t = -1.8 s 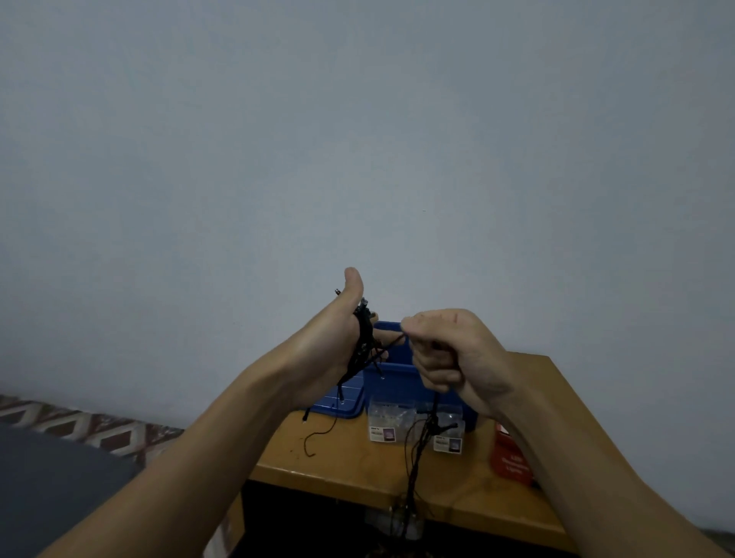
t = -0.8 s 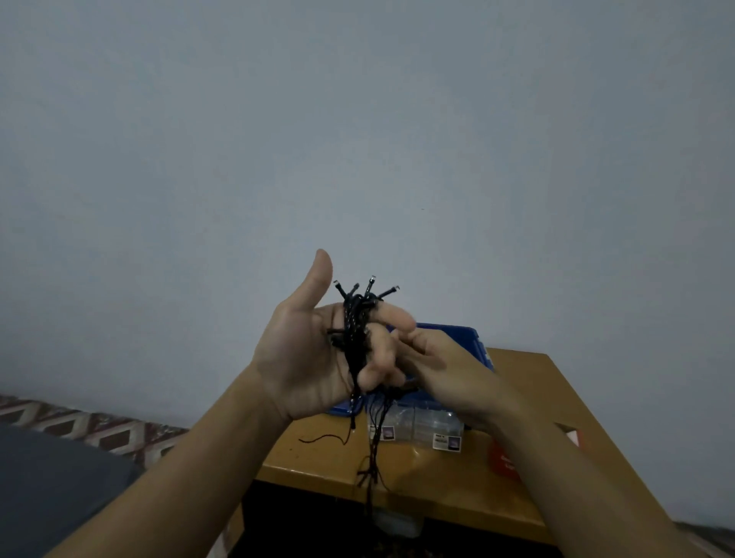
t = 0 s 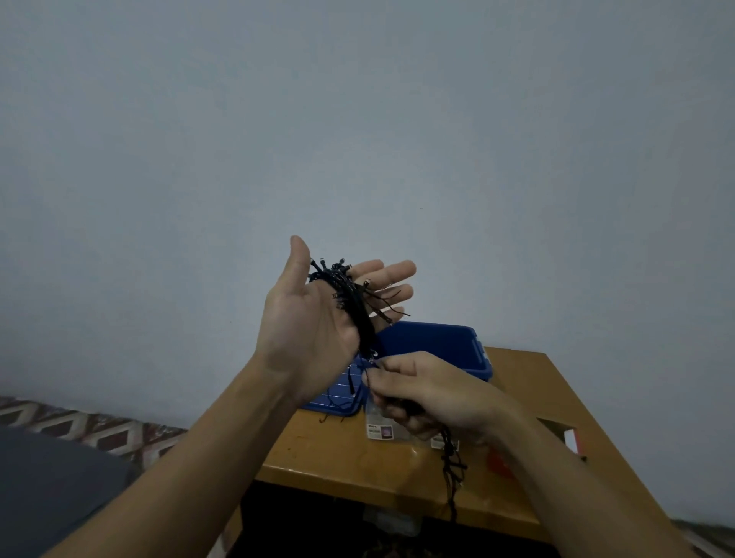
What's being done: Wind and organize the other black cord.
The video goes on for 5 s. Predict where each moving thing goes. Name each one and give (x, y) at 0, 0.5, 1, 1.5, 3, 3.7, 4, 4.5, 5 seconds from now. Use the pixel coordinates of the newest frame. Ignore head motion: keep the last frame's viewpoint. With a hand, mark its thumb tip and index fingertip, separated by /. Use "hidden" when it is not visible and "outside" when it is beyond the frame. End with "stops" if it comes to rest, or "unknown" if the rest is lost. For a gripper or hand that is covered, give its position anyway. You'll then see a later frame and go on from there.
black string-light cord: (351, 301) (338, 302) (338, 324) (357, 368) (354, 338) (343, 290) (345, 293) (355, 312) (358, 329)
left hand: (301, 239)/(385, 263) (296, 240)/(360, 251) (339, 261)/(364, 290) (374, 285)/(400, 368) (323, 263)/(331, 337) (300, 226)/(357, 262) (315, 234)/(375, 255) (347, 256)/(373, 266) (382, 381)/(390, 372)
right hand: (364, 373)/(374, 403) (365, 377)/(369, 412) (379, 341)/(390, 377) (385, 316)/(406, 352) (386, 335)/(392, 364) (380, 376)/(375, 401) (385, 383)/(371, 397) (383, 364)/(406, 393) (373, 358)/(388, 389)

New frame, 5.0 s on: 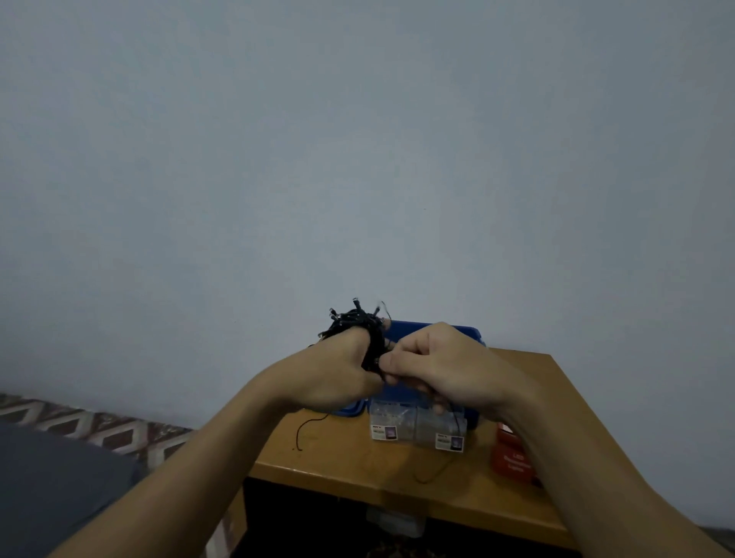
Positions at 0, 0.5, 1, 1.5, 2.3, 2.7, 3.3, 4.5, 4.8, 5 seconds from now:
black string-light cord: (363, 329) (357, 388) (362, 358) (365, 349) (359, 364) (358, 360) (365, 361) (372, 370) (379, 372) (381, 374)
left hand: (387, 381)/(395, 372) (395, 384)/(389, 401) (366, 361)/(357, 373) (370, 348)/(364, 361) (380, 359)/(373, 375) (377, 351)/(371, 369) (362, 345)/(363, 365) (364, 332)/(368, 348) (368, 332)/(375, 351) (370, 336)/(377, 352)
right hand: (379, 358)/(393, 389) (408, 349)/(395, 359) (386, 343)/(377, 343) (400, 348)/(373, 336) (385, 327)/(361, 351) (385, 325)/(357, 332) (376, 322)/(355, 339) (375, 320)/(362, 340) (377, 316)/(373, 353) (381, 315)/(375, 355)

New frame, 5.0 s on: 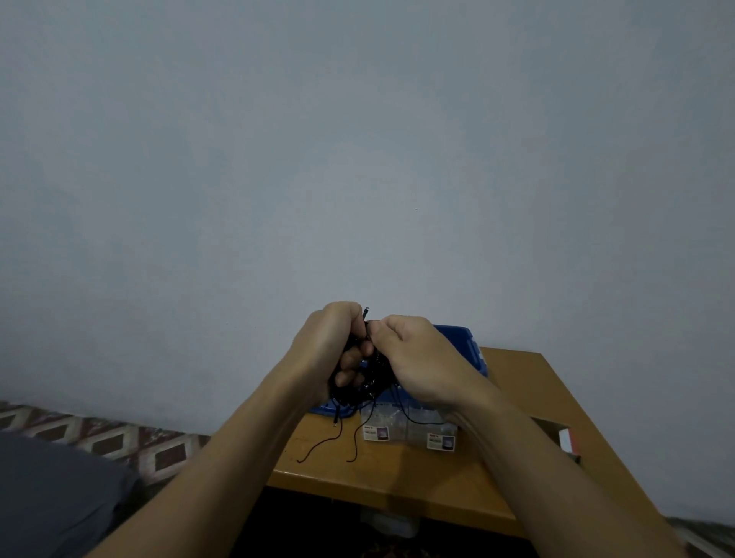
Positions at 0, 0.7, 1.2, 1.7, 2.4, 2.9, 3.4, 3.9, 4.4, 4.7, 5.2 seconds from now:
black string-light cord: (370, 375) (371, 368) (370, 370) (366, 364) (381, 358) (374, 359) (369, 367) (369, 370) (363, 370) (362, 368) (396, 354)
left hand: (359, 337)/(366, 353) (358, 332)/(370, 352) (356, 328)/(361, 346) (353, 336)/(360, 342) (365, 320)/(372, 332) (363, 326)/(353, 347) (354, 334)/(343, 353) (364, 338)/(352, 357) (359, 345)/(341, 361) (358, 341)/(345, 359) (393, 336)/(389, 348)
right hand: (369, 316)/(364, 357) (368, 311)/(362, 345) (366, 311)/(360, 345) (362, 321)/(361, 335) (385, 330)/(384, 349) (378, 335)/(381, 353) (373, 349)/(385, 373) (379, 352)/(378, 363) (371, 352)/(367, 357) (371, 354)/(368, 356) (400, 345)/(398, 344)

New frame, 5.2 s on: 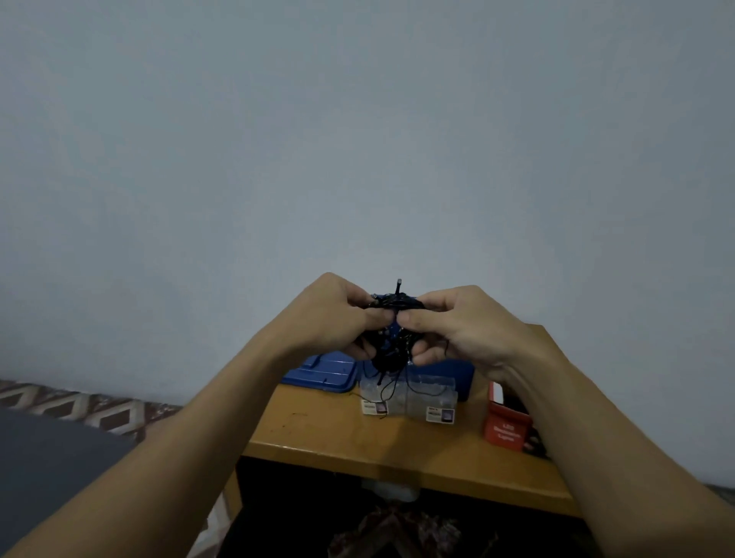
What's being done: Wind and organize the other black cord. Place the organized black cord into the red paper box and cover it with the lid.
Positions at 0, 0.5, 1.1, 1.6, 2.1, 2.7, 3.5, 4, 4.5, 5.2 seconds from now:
black string-light cord: (393, 329) (520, 319) (545, 381) (545, 401) (542, 405) (543, 409) (540, 409) (529, 407) stops
red LED lights paper box: (513, 423) (513, 423) (513, 423) (513, 423) (555, 348) (552, 343) (547, 348) (549, 343) (548, 343) (549, 354)
left hand: (390, 310)/(386, 322) (517, 300)/(513, 310) (539, 365)/(536, 375) (541, 393)/(528, 386) (536, 398)/(539, 389) (543, 403)/(540, 398) (534, 407)/(543, 408) (506, 387)/(491, 373) (504, 378)/(495, 383) (495, 380)/(496, 398)
right hand: (397, 320)/(395, 318) (528, 300)/(523, 303) (551, 366)/(550, 368) (551, 396)/(553, 407) (554, 403)/(561, 396) (563, 394)/(557, 390) (565, 404)/(569, 410) (533, 397)/(551, 394) (550, 393)/(551, 399) (553, 412)/(559, 417)

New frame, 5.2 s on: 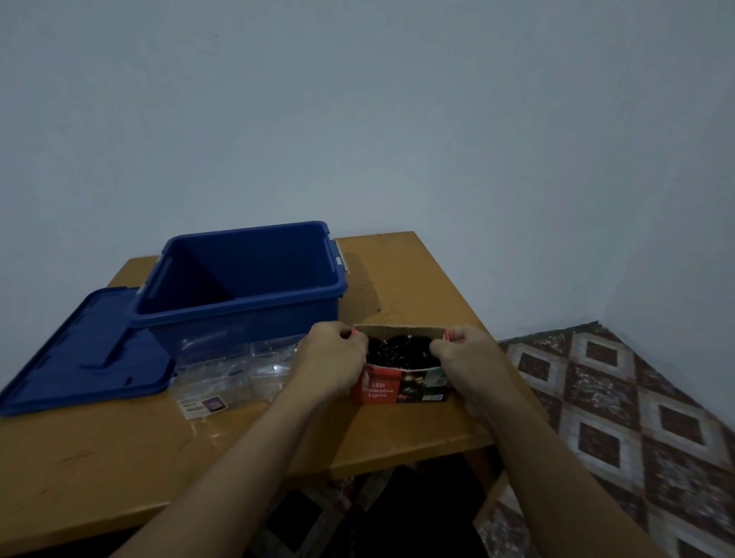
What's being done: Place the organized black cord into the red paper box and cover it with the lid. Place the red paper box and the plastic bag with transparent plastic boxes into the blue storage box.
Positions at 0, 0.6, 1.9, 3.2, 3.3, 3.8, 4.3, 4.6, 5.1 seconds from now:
red LED lights paper box: (402, 372) (404, 371) (409, 360) (408, 359) (409, 359) (408, 359) (413, 350) (392, 249) (229, 233)
left hand: (359, 327)/(363, 347) (356, 320)/(366, 342) (364, 339)/(374, 327) (372, 316)/(374, 321) (371, 318)/(381, 320) (360, 329)/(380, 326) (373, 311)/(387, 314) (346, 230)/(369, 222) (182, 218)/(197, 236)
right hand: (428, 345)/(435, 350) (443, 331)/(430, 353) (445, 344)/(447, 327) (455, 337)/(433, 343) (464, 335)/(437, 344) (447, 340)/(443, 347) (462, 330)/(447, 333) (462, 219)/(445, 227) (275, 212)/(273, 219)

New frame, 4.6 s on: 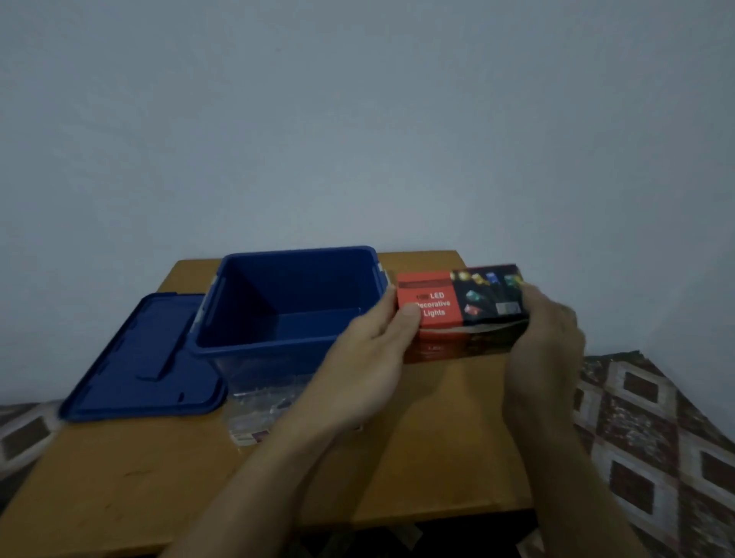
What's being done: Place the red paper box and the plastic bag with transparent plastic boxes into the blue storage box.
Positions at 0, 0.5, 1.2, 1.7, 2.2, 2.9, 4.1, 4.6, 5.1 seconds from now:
red LED lights paper box: (459, 313) (286, 267) (277, 308) (272, 312) stops
bagged transparent plastic boxes: (253, 426) (253, 426) (253, 426) (253, 426) (263, 424) (277, 445) (333, 436) (344, 433) (340, 437)
bagged transparent plastic boxes: (328, 419) (328, 419) (328, 419) (328, 419) (329, 416) (296, 441) (341, 441) (350, 439) (345, 443)
left hand: (417, 297)/(439, 287) (242, 249)/(254, 266) (266, 248)/(267, 268) (249, 367)/(264, 381) (290, 400)/(305, 431) (251, 423)/(263, 468) (320, 447)/(304, 395) (332, 442)/(297, 384) (330, 450)/(319, 390)
right hand: (536, 284)/(514, 287) (331, 248)/(331, 258) (314, 277)/(308, 287) (396, 347)/(384, 339) (344, 386)/(351, 399) (303, 420)/(312, 419) (344, 450)/(354, 373) (343, 448)/(357, 380) (349, 449)/(332, 400)

